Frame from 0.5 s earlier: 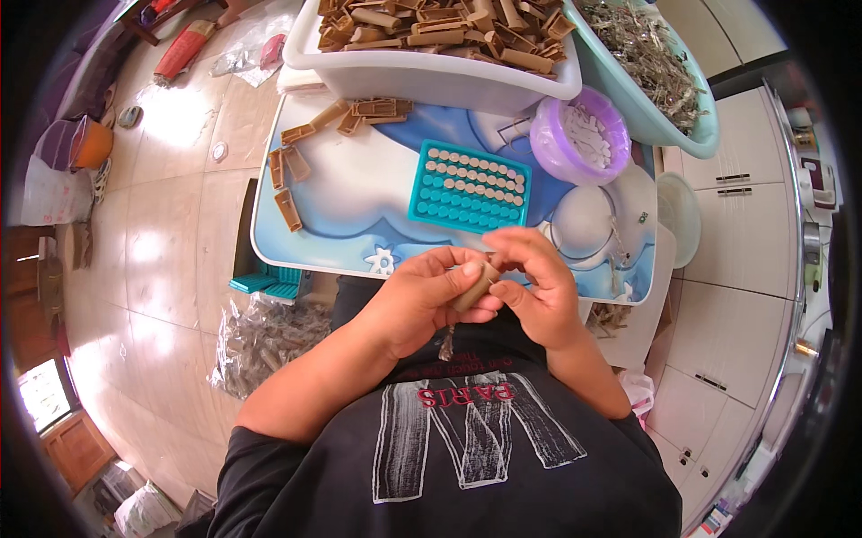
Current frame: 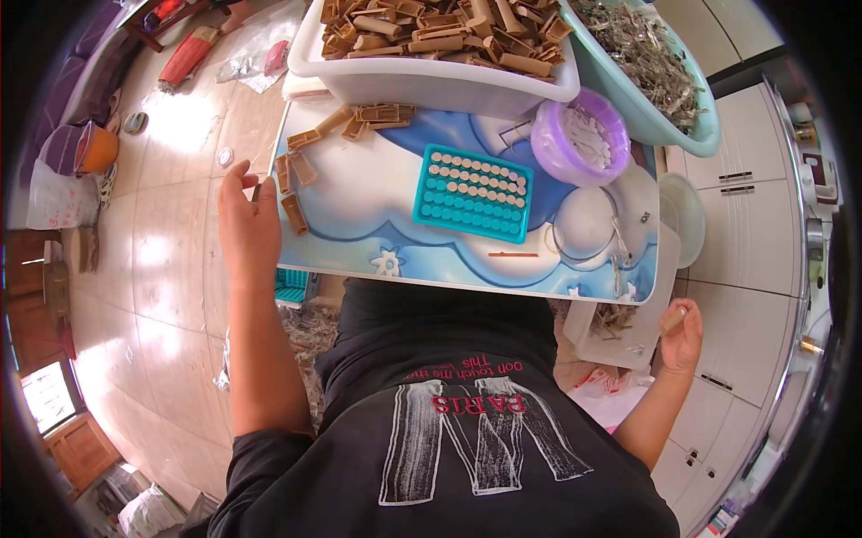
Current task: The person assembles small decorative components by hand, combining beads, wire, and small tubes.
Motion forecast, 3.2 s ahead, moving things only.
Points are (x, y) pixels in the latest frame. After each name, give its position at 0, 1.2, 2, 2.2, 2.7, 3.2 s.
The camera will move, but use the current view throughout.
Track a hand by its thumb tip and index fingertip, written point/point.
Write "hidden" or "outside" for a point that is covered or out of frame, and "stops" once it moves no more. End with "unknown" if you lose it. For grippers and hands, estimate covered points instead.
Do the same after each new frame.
brown plastic shell: (283, 174) (348, 219) hidden hidden hidden hidden
thin wire light string with small circuit board: (621, 250) (645, 234) (574, 260) (553, 261) (493, 291) (490, 313)
left hand: (277, 179)/(256, 164) (349, 178)/(366, 186) (543, 233)/(557, 249) (531, 238)/(548, 252) (504, 266)/(515, 284) (493, 305)/(501, 338)
right hand: (689, 316)/(677, 302) (646, 222)/(643, 222) (583, 270)/(586, 266) (553, 297)/(558, 289) (522, 306)/(525, 299) (504, 292)/(502, 281)

